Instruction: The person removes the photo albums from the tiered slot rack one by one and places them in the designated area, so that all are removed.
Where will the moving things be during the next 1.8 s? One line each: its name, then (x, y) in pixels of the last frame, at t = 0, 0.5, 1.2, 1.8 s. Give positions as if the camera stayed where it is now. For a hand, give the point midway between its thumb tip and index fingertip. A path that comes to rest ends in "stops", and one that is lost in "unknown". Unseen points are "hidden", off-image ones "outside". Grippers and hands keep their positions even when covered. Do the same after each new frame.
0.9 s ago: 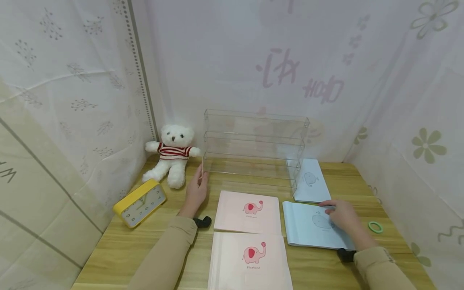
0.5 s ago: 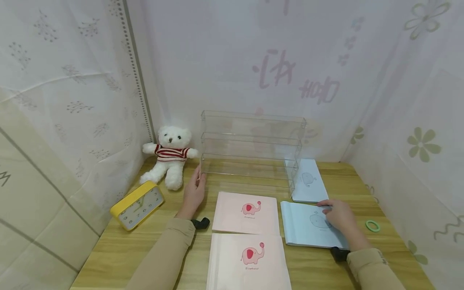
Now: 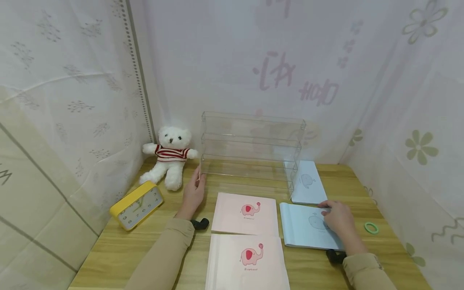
left hand: (197, 170) (197, 170) (203, 168) (233, 177)
right hand: (319, 211) (320, 213) (286, 184) (251, 177)

